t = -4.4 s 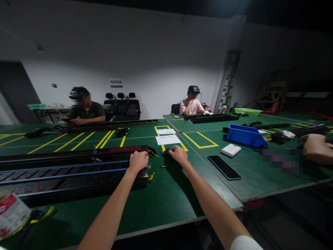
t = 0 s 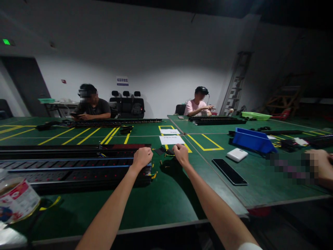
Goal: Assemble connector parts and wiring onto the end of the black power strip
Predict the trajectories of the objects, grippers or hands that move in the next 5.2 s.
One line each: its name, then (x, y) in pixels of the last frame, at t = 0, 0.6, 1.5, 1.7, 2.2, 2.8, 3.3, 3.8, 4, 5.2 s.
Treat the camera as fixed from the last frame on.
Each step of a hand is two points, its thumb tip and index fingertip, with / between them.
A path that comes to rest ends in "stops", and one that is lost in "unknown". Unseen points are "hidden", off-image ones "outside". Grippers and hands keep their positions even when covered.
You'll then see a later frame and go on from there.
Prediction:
right hand: (175, 147)/(173, 151) (161, 152)/(163, 160) stops

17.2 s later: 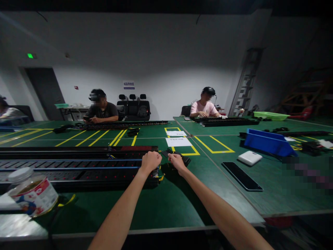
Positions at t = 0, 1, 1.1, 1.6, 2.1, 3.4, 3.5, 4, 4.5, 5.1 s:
left hand: (159, 155)/(158, 159) (159, 155)/(158, 160) (159, 155)/(158, 160) (159, 155)/(158, 159) (159, 155)/(158, 160) (168, 157)/(163, 163) (169, 165)/(164, 172) (151, 190)/(147, 206) (156, 196)/(153, 212) (153, 193)/(152, 211)
right hand: (169, 154)/(169, 161) (169, 154)/(169, 161) (169, 154)/(169, 161) (169, 154)/(169, 161) (169, 154)/(169, 161) (169, 153)/(170, 160) (170, 153)/(171, 161) (175, 153)/(176, 163) stops

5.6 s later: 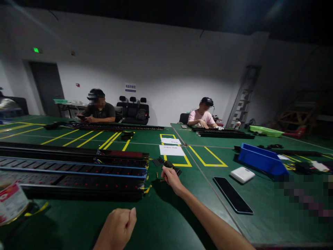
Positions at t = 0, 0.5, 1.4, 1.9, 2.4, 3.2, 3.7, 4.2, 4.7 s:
left hand: (135, 209)/(130, 230) (148, 193)/(141, 212) (153, 186)/(150, 186) (151, 185)/(149, 188) (151, 185)/(150, 188) stops
right hand: (163, 166)/(162, 178) (180, 158)/(180, 165) (176, 167)/(179, 170) stops

